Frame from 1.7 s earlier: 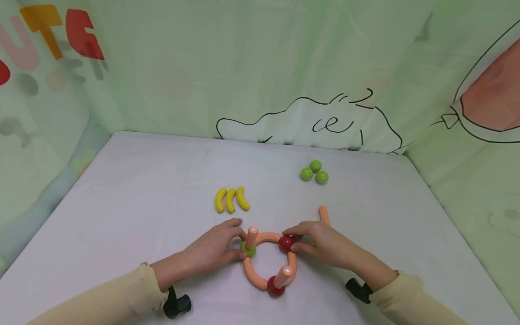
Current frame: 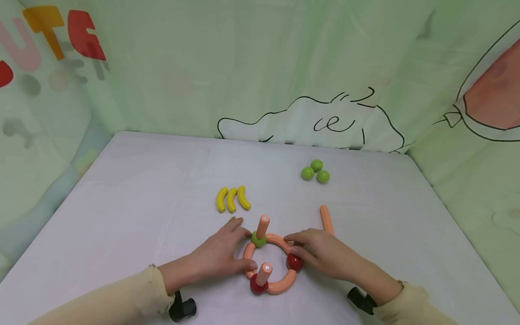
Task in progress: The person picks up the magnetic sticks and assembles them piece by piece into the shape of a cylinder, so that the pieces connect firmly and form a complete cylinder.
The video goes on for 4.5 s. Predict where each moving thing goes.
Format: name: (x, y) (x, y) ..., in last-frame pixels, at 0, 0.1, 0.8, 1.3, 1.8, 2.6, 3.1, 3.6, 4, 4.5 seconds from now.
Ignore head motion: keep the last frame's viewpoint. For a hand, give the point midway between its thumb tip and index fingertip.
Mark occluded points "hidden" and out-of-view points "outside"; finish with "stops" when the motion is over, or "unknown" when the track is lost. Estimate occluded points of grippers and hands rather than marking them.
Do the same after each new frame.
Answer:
right hand: (299, 247) (299, 247) (295, 243) (297, 243) (301, 264) (301, 271) (302, 272) (302, 263) (296, 242) (295, 241)

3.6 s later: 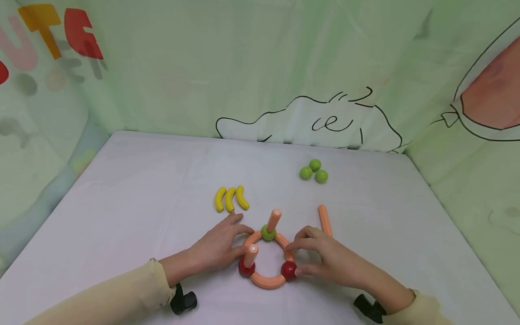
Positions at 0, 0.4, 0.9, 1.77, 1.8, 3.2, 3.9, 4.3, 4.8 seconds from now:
straight peach magnetic stick: (325, 221) (325, 221) (325, 221) (325, 221) (325, 221) (325, 222) (327, 230) (315, 248) (288, 267)
left hand: (263, 242) (263, 241) (260, 253) (260, 247) (260, 247) (259, 246) (259, 249) (260, 246) (260, 244)
right hand: (300, 262) (295, 242) (294, 240) (301, 245) (301, 244) (337, 225) (336, 234) (321, 251) (296, 269)

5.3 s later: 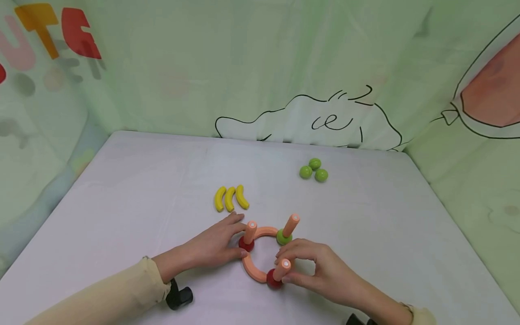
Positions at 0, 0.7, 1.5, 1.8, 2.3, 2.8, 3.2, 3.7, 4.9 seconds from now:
straight peach magnetic stick: (281, 270) (282, 269) (281, 269) (281, 269) (278, 270) (272, 274) stops
green magnetic ball: (321, 175) (321, 175) (321, 175) (321, 175) (321, 175) (321, 175) (321, 175) (321, 175) (323, 187)
right hand: (291, 277) (290, 276) (311, 244) (302, 240) (301, 244) (301, 250) (302, 253) (316, 219) (335, 188)

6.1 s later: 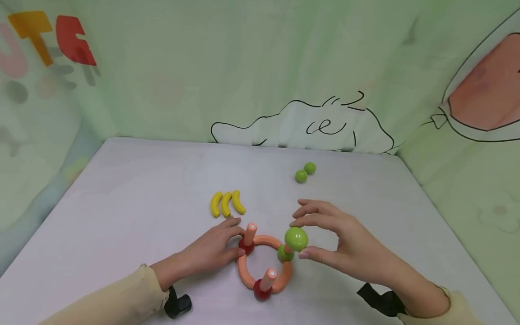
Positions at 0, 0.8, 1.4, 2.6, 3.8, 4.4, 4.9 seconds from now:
straight peach magnetic stick: (268, 279) (268, 283) (267, 283) (267, 284) (266, 284) (257, 283) (250, 278)
green magnetic ball: (296, 238) (274, 268) (273, 268) (272, 268) (273, 268) (262, 268) (255, 262)
right hand: (306, 241) (284, 272) (284, 275) (283, 275) (302, 255) (303, 261) (303, 268)

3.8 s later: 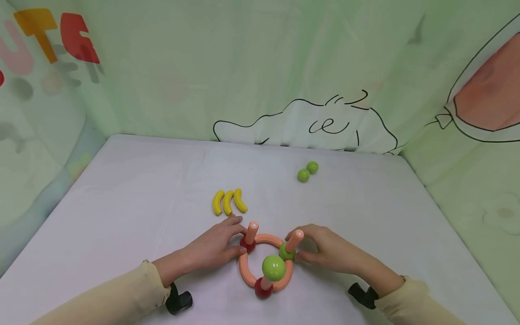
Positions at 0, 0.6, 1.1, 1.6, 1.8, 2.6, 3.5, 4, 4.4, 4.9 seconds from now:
straight peach magnetic stick: (267, 283) (258, 282) (251, 277) stops
green magnetic ball: (274, 267) (263, 266) (256, 261) stops
green magnetic ball: (303, 175) (303, 175) (303, 175) (303, 175) (303, 175) (303, 178) (314, 216) (311, 239) (307, 245) (302, 247)
right hand: (304, 254) (305, 261) (304, 267) (301, 247) (304, 223) (316, 180) (324, 218) (319, 240) (315, 248) (310, 248)

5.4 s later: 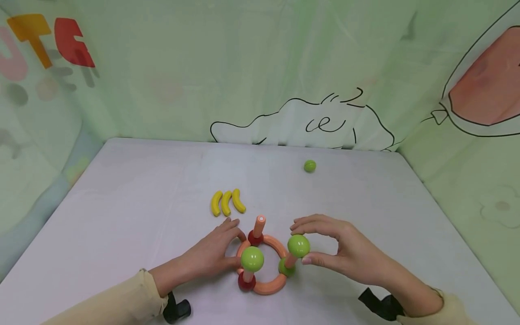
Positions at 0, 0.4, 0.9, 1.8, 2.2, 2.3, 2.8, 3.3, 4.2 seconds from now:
right hand: (306, 246) (306, 247) (306, 247) (303, 247) (303, 249) (302, 250) (302, 267) (298, 266) (298, 265)

